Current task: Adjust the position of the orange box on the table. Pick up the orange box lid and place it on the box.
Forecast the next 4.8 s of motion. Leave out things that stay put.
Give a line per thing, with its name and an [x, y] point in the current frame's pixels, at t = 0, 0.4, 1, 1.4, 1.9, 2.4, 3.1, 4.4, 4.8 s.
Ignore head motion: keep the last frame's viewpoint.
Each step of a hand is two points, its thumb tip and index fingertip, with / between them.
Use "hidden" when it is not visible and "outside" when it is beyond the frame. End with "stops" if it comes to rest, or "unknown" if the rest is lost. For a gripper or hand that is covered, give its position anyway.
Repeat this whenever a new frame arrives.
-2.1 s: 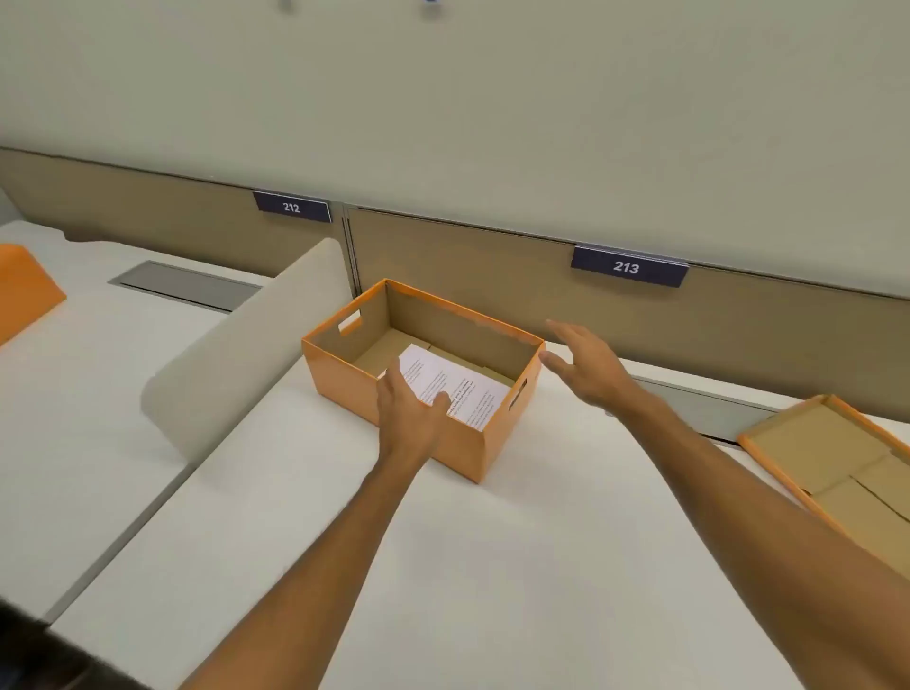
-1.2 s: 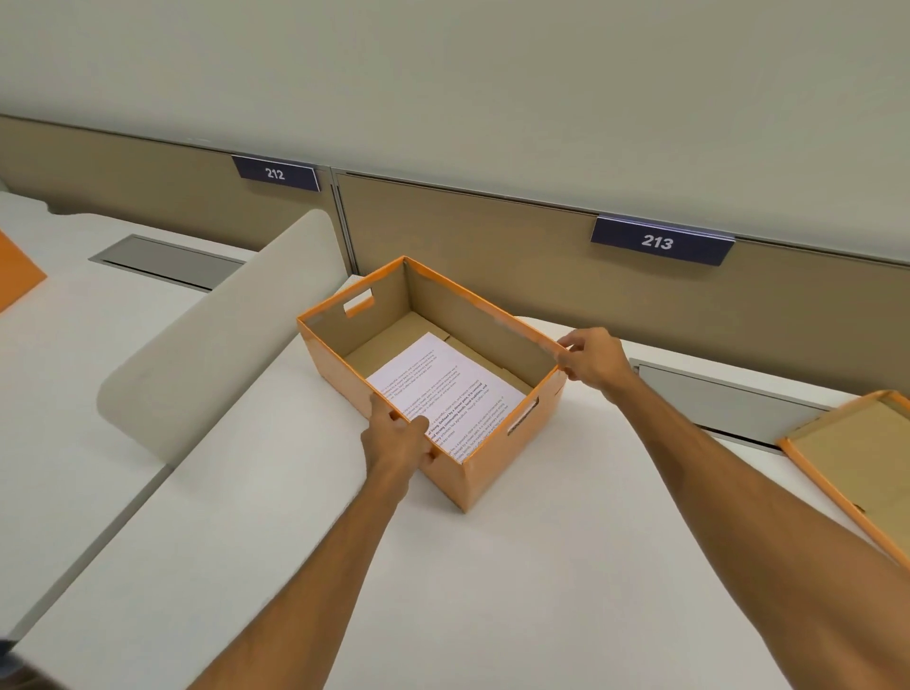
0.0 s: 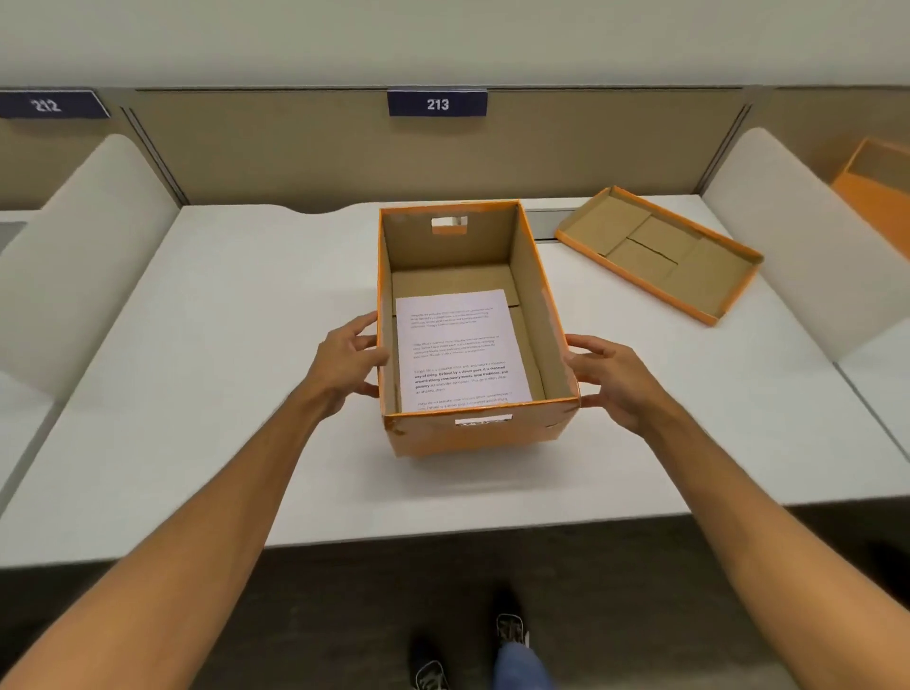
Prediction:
orange cardboard box: [466, 327] [480, 348] [469, 353] stops
orange box lid: [657, 252] [657, 252] [657, 252] [657, 252] [657, 252] [660, 248] [660, 204] [612, 193] [544, 240]
left hand: [393, 352]/[384, 309] [407, 370]/[397, 327] [419, 363]/[383, 333] [513, 320]/[494, 290] [672, 269]/[655, 252] [667, 283]/[645, 284] [672, 245]/[661, 257] [579, 217]/[561, 215] [509, 264]/[483, 261]
right hand: [561, 355]/[555, 341] [575, 373]/[566, 356] [586, 370]/[582, 364] [650, 357]/[643, 351] [724, 303]/[718, 298] [692, 304]/[692, 296] [728, 231]/[734, 228] [730, 209]/[718, 220] [645, 271]/[648, 261]

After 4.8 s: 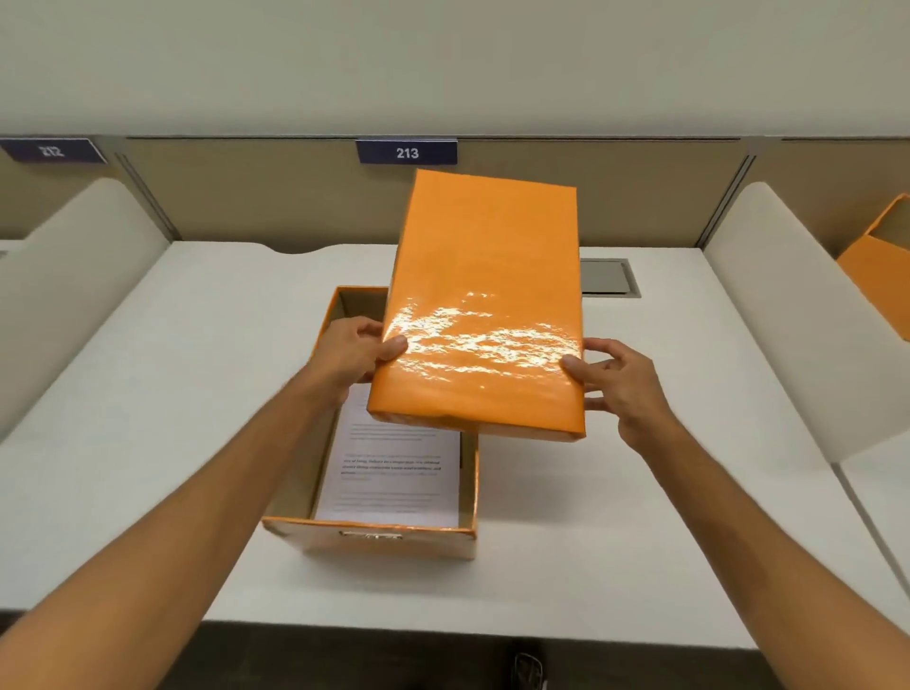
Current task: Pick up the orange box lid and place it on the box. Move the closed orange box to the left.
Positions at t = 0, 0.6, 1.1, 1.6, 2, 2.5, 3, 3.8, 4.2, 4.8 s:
orange cardboard box: [381, 455] [381, 455] [381, 455] [381, 455] [381, 455] [381, 455] [381, 489] [380, 551] [314, 508] [195, 405]
orange box lid: [483, 303] [406, 378] [393, 394] [397, 396] [400, 396] [405, 417] [403, 422] [392, 404] [329, 371] [215, 299]
left hand: [408, 339]/[391, 330] [305, 416]/[301, 405] [293, 434]/[290, 427] [299, 441]/[288, 424] [312, 378]/[304, 382] [332, 303]/[329, 323] [334, 306]/[333, 327] [314, 401]/[305, 378] [240, 365]/[231, 343] [111, 288]/[116, 275]
right hand: [564, 355]/[578, 340] [475, 442]/[495, 425] [459, 442]/[482, 425] [463, 448]/[487, 429] [468, 377]/[492, 371] [470, 293]/[467, 309] [469, 297]/[470, 311] [463, 380]/[463, 368] [390, 343]/[397, 336] [248, 276]/[251, 274]

